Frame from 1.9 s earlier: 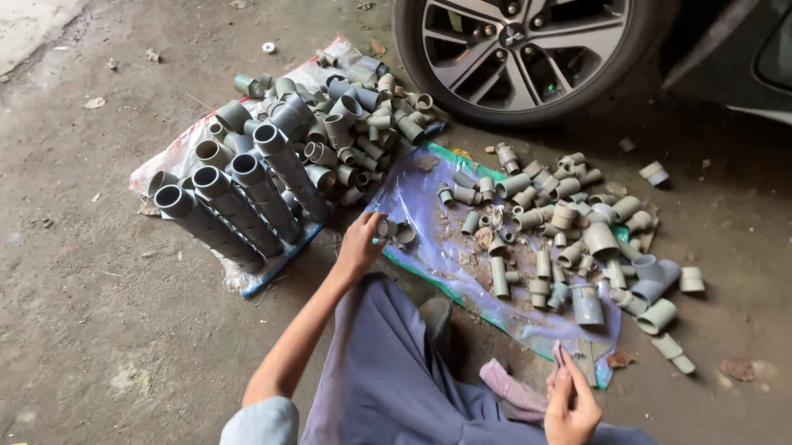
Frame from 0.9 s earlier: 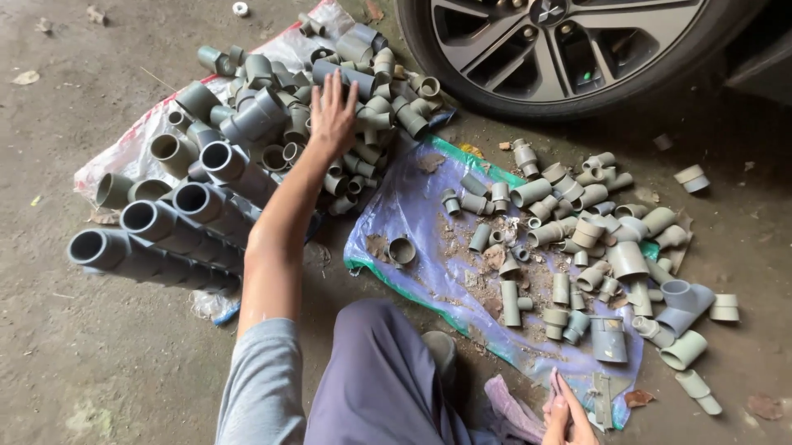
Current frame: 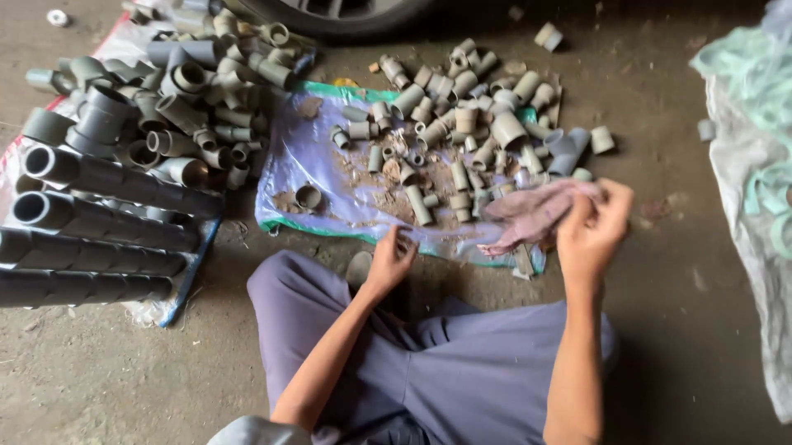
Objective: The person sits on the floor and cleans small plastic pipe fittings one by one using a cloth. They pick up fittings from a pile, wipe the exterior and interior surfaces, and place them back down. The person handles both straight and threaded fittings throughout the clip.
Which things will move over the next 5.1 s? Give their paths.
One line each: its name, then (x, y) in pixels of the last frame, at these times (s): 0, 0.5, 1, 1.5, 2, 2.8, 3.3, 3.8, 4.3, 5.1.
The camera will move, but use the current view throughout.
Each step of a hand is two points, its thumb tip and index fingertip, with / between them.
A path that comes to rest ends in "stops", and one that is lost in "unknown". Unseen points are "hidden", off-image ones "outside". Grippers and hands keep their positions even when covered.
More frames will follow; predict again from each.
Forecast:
pink cleaning cloth: (535, 213) (487, 241) (502, 238) (523, 218) (502, 231) (456, 259) (426, 283) (433, 265) (435, 280) (532, 258)
left hand: (416, 246)/(411, 230) (469, 298)/(465, 233) (391, 229)/(377, 223) (428, 294)/(426, 268) (393, 264)/(392, 240) (375, 245)/(380, 246) (423, 278)/(429, 262) (427, 273)/(424, 260) (428, 270)/(427, 249) (419, 248)/(417, 239)
right hand: (585, 193)/(593, 188) (511, 213)/(532, 216) (588, 222)/(586, 223) (600, 232)/(616, 212) (549, 247)/(582, 239) (487, 277)/(488, 280) (408, 311)/(440, 254) (446, 282)/(439, 262) (460, 287)/(461, 266) (650, 215)/(640, 209)

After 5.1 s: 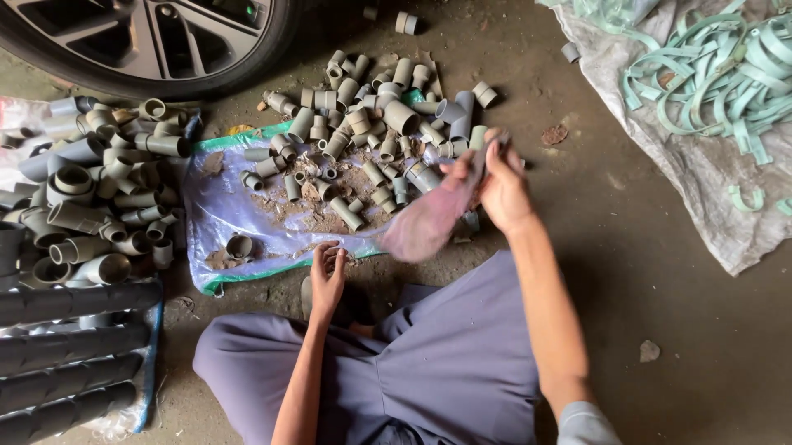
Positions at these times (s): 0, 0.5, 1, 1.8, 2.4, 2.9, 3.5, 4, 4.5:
pink cleaning cloth: (431, 218) (483, 199) (465, 206) (465, 206) (404, 281) (410, 294) (398, 328) (410, 312) (391, 306)
threaded grey pipe adapter: (451, 149) (451, 149) (457, 141) (418, 162) (307, 284) (253, 346) (264, 349) (318, 271) (297, 258)
left hand: (341, 250)/(339, 243) (347, 241)/(341, 233) (354, 233)/(346, 225) (350, 253)/(334, 234) (313, 341)/(253, 265) (225, 444)/(182, 330) (188, 398)/(196, 330) (276, 293)/(261, 260) (267, 287)/(242, 252)
right hand: (488, 140)/(483, 138) (502, 121)/(504, 127) (454, 159)/(453, 142) (411, 178)/(424, 154) (301, 321)/(322, 250) (333, 340)/(337, 303) (334, 371)/(333, 361) (300, 344)/(308, 336) (320, 309)/(323, 311)

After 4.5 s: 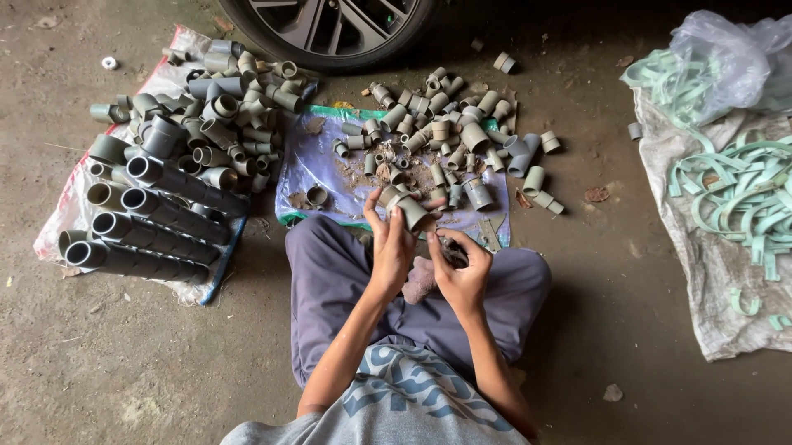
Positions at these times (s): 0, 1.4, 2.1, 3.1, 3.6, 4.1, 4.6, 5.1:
pink cleaning cloth: (427, 273) (417, 283) (425, 278) (479, 253) (552, 209) (541, 113) (489, 140) (439, 188)
threaded grey pipe adapter: (403, 208) (390, 249) (380, 246) (301, 311) (276, 311) (292, 231) (364, 188) (387, 171)
left hand: (399, 214)/(385, 191) (370, 235)/(385, 214) (363, 236)/(380, 212) (292, 309)/(290, 271) (273, 312)/(270, 268) (329, 252)/(269, 185) (390, 204)/(349, 160) (383, 171)/(391, 144)
right hand: (432, 233)/(433, 234) (403, 258)/(403, 254) (415, 247)/(416, 247) (488, 261)/(508, 234) (599, 185)/(632, 159) (541, 51)/(578, 58) (502, 74)/(502, 56) (450, 137)/(451, 124)

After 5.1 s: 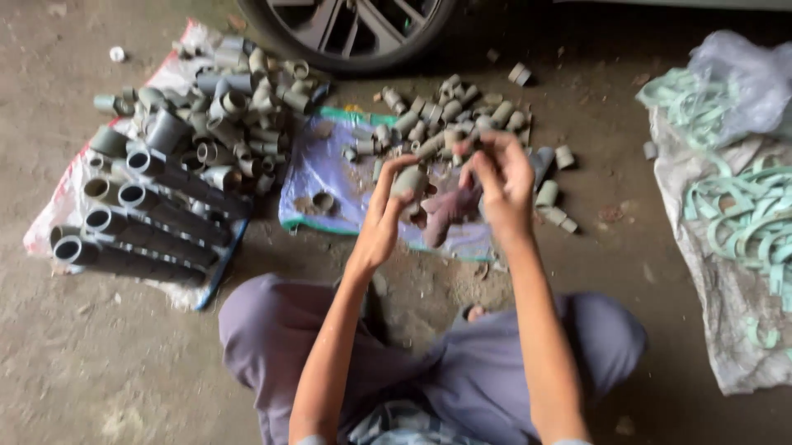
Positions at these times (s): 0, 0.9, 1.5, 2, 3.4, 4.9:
pink cleaning cloth: (452, 204) (448, 213) (463, 230) (439, 234) (458, 234) (470, 220)
threaded grey pipe adapter: (410, 187) (431, 192) (423, 183) (432, 194) (438, 210) (424, 210)
left hand: (405, 186)/(414, 157) (442, 206)/(433, 169) (406, 182)/(417, 160) (425, 191)/(433, 167) (458, 224)/(449, 204) (461, 230)/(441, 211)
right hand: (479, 153)/(481, 139) (451, 178)/(445, 171) (465, 196)/(464, 181) (448, 197)/(448, 195) (479, 209)/(485, 209) (482, 222)/(468, 228)

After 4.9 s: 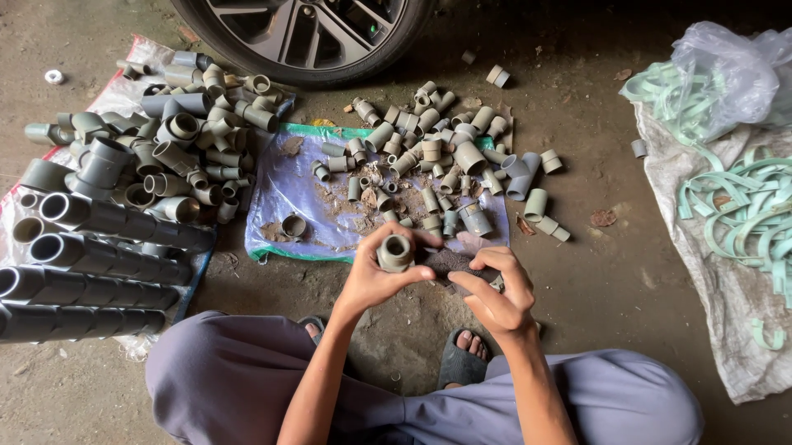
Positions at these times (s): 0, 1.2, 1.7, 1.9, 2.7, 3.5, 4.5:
pink cleaning cloth: (452, 266) (458, 284) (446, 263) (441, 259) (429, 294) (429, 285) (429, 304)
threaded grey pipe adapter: (396, 253) (375, 217) (406, 227) (405, 229) (402, 234) (407, 241) (400, 243)
left hand: (443, 277)/(416, 253) (379, 220)/(376, 191) (389, 225)/(402, 193) (384, 227)/(402, 197) (395, 233)/(406, 197) (397, 241)/(407, 201) (383, 241)/(403, 206)
right hand: (467, 269)/(451, 275) (492, 238)/(482, 228) (445, 247)/(447, 237) (440, 248)/(454, 230) (413, 261)/(409, 253) (422, 257)/(421, 247) (413, 266)/(408, 261)

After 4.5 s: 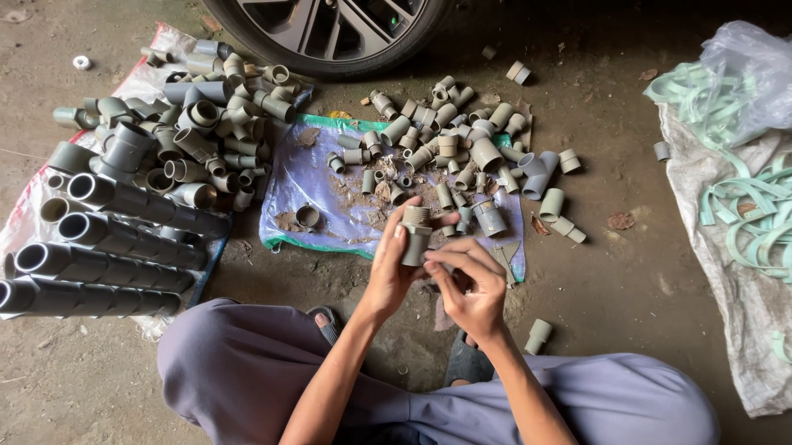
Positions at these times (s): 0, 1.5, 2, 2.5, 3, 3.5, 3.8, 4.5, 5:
pink cleaning cloth: (443, 297) (459, 278) (444, 291) (457, 288) (465, 279) (451, 294) (444, 295) (445, 296) (441, 284)
threaded grey pipe adapter: (416, 235) (428, 235) (431, 239) (419, 229) (431, 236) (426, 235) (432, 236) (437, 236) (429, 231)
left hand: (399, 232)/(420, 198) (427, 247)/(422, 208) (422, 245)/(437, 216) (409, 237)/(417, 205) (424, 246)/(428, 213) (416, 234)/(432, 209) (427, 243)/(436, 218) (424, 243)/(434, 218) (427, 248)/(439, 228)
right hand: (429, 258)/(424, 252) (436, 266)/(440, 252) (454, 247)/(453, 245) (468, 250)/(469, 244) (459, 245)/(457, 243) (448, 245)/(450, 246) (451, 247)/(451, 244) (463, 242)/(460, 239) (445, 251)/(442, 250)

